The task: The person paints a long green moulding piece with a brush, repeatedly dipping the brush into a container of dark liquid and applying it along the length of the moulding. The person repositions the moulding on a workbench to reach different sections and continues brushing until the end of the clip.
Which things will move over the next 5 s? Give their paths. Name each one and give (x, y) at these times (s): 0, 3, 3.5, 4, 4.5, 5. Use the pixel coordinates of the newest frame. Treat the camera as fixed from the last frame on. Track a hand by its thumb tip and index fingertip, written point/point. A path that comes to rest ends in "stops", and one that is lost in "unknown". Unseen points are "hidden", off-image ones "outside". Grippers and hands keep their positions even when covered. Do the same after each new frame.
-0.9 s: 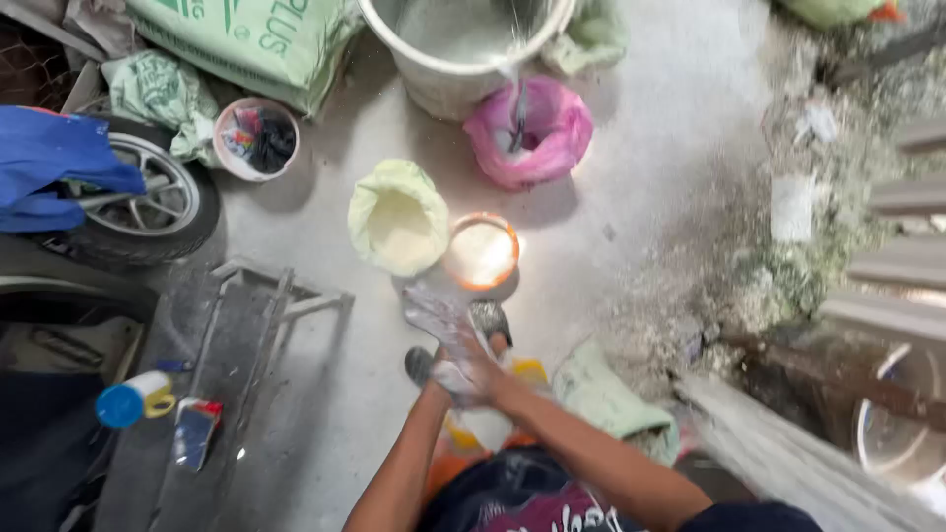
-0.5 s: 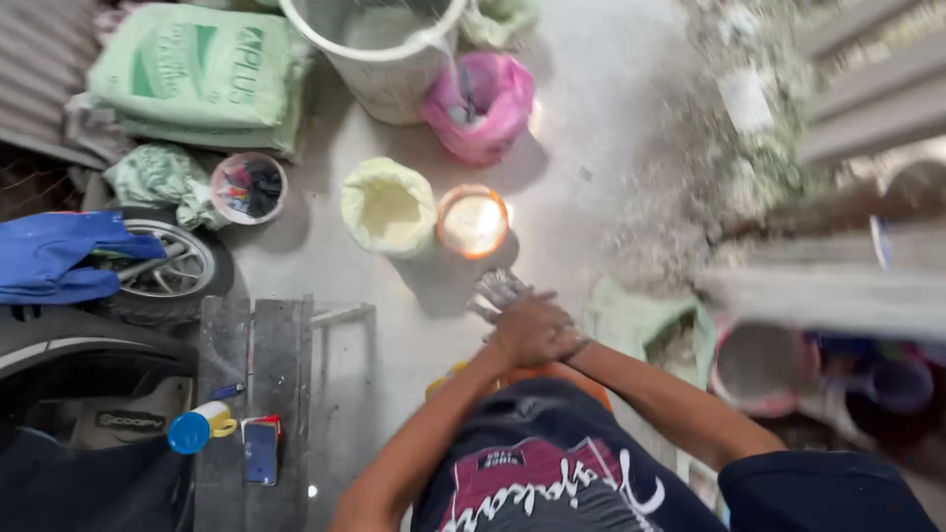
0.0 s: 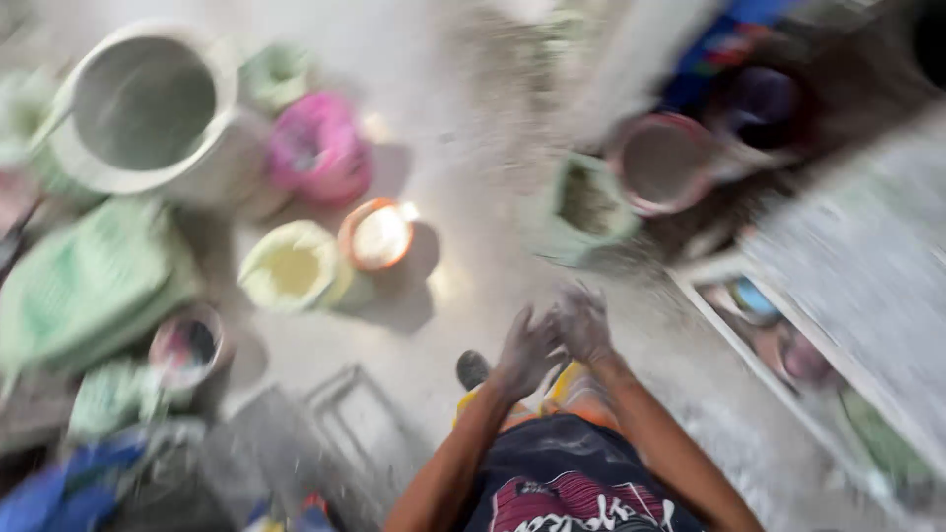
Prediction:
right hand: (555, 314)/(552, 292) outside outside outside outside outside

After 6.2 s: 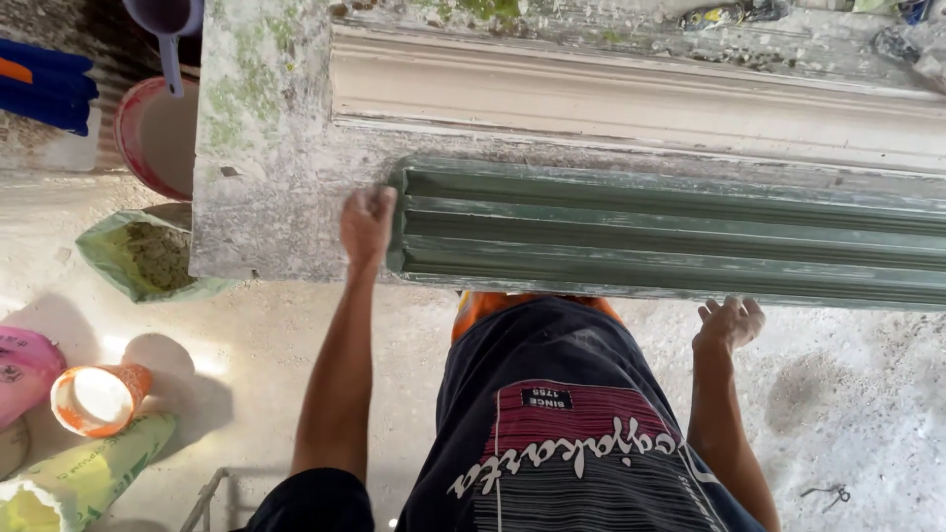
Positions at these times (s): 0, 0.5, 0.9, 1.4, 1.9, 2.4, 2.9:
left hand: (387, 190)/(375, 197) (372, 170)/(357, 165) (372, 186)/(350, 169) (366, 184)/(342, 166) (368, 189)/(344, 168) (367, 169)/(341, 158) (368, 162)/(341, 146)
right hand: (740, 295)/(755, 300) (651, 29)/(644, 40) outside outside outside outside outside

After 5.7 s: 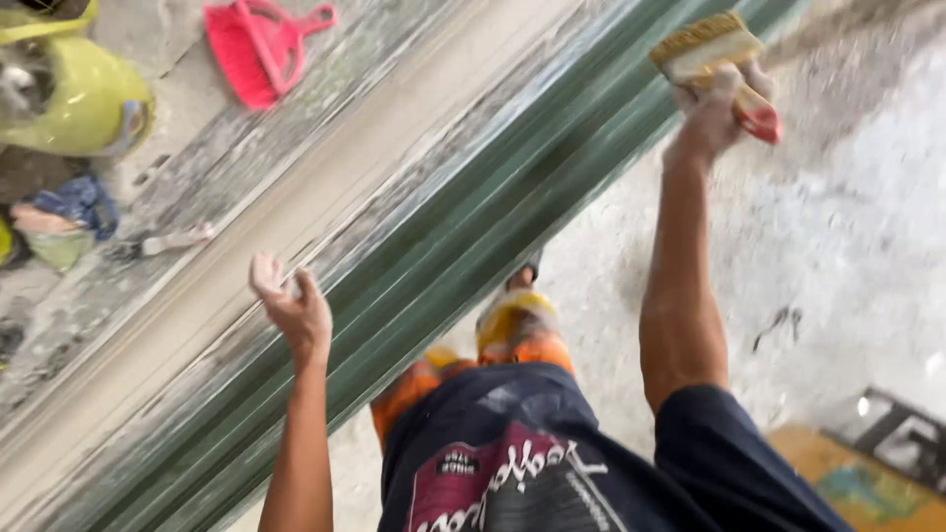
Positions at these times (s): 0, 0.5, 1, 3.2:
wide paint brush with red-tipped handle: (715, 68) (802, 2) (792, 71) outside
left hand: (308, 283)/(265, 266) (320, 284)/(276, 271) (320, 313)/(276, 308) (392, 508)/(399, 516)
right hand: (754, 80)/(810, 113) (833, 22)/(890, 40) (852, 92)/(866, 99) outside

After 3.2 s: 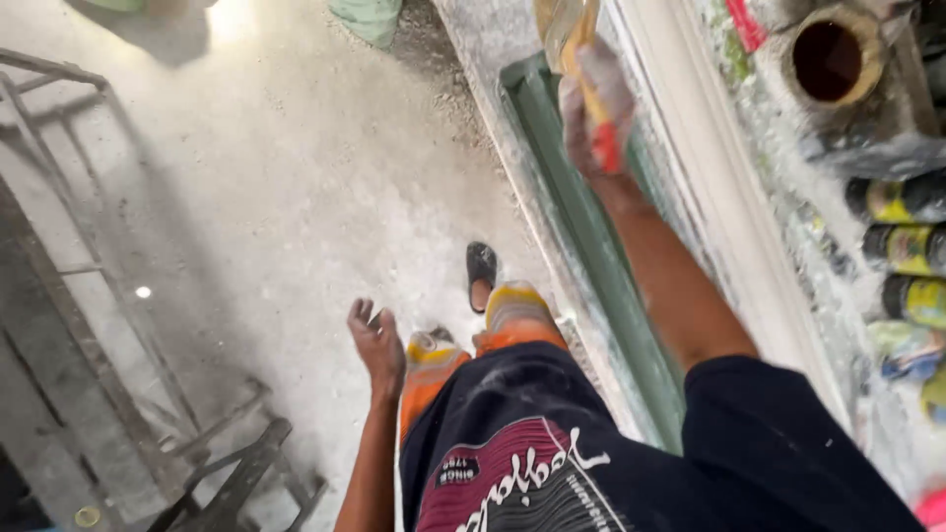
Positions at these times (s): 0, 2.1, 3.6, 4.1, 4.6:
wide paint brush with red-tipped handle: (576, 59) outside (614, 530) (597, 490) (549, 315)
left hand: (383, 304)/(359, 291) (618, 340)/(628, 316) unknown
right hand: (568, 76)/(575, 50) outside (617, 527)/(608, 530) (595, 480)/(594, 486) (532, 313)/(542, 311)

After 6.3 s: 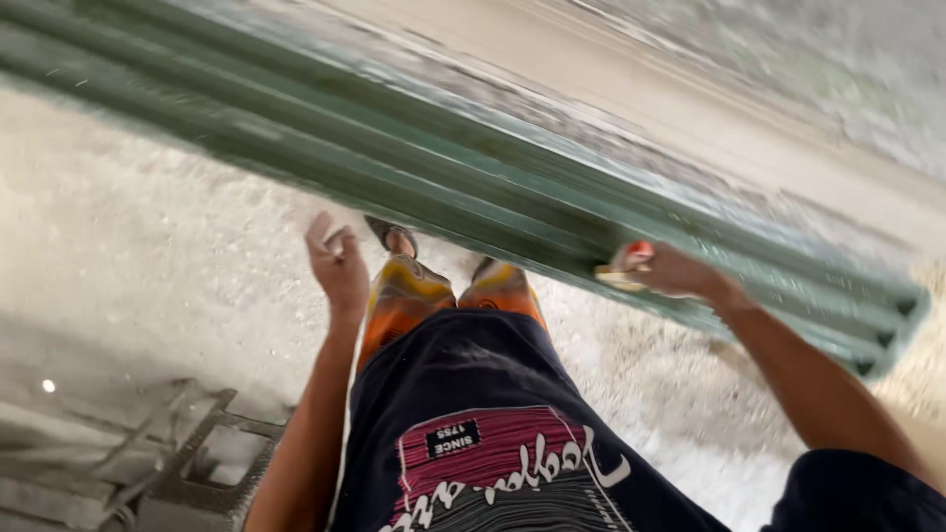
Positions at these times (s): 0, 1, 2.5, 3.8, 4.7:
wide paint brush with red-tipped handle: (624, 263) (278, 135) (662, 250) (603, 263) (693, 288)
left hand: (350, 231)/(325, 216) (288, 270)/(263, 266) (401, 241)/(383, 225) (292, 180)/(263, 164) (345, 210)/(317, 184)
right hand: (624, 279)/(621, 277) (290, 172)/(271, 139) (653, 260)/(652, 249) (605, 281)/(602, 254) (700, 267)/(713, 279)

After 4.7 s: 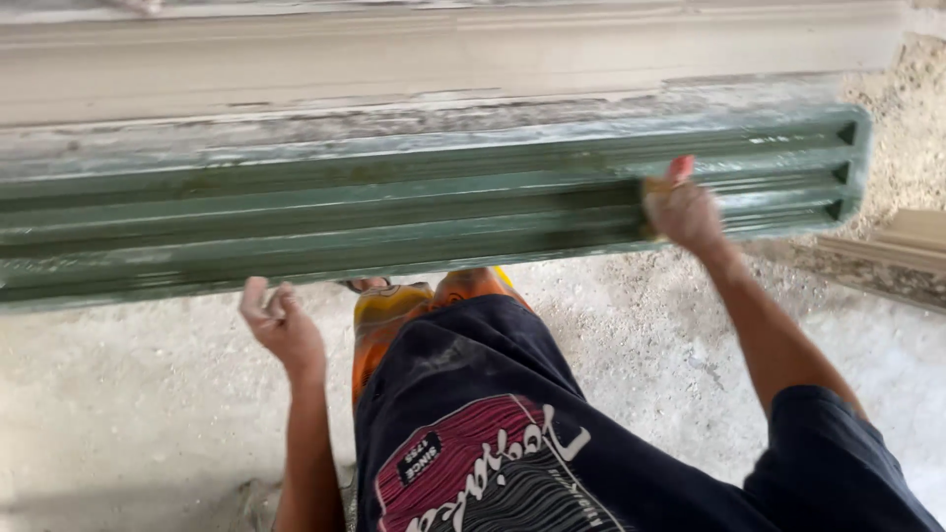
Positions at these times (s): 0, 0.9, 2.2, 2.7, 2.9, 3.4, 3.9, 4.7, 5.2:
wide paint brush with red-tipped handle: (662, 197) outside (749, 205) (810, 219) (809, 220) (507, 238) (795, 181) (422, 207) (2, 196)
left hand: (289, 291)/(253, 281) (202, 417)/(180, 424) (347, 235)/(318, 217) (342, 229)/(314, 208) (345, 235)/(315, 213) (372, 237)/(351, 219) (343, 261)/(304, 246) (296, 266)/(270, 245) (38, 444)/(24, 454)
right hand: (658, 174)/(677, 178) outside (748, 215)/(745, 220) (802, 215)/(793, 214) (811, 224)/(812, 211) (510, 241)/(514, 234) (794, 178)/(782, 186) (412, 201)/(436, 200) outside

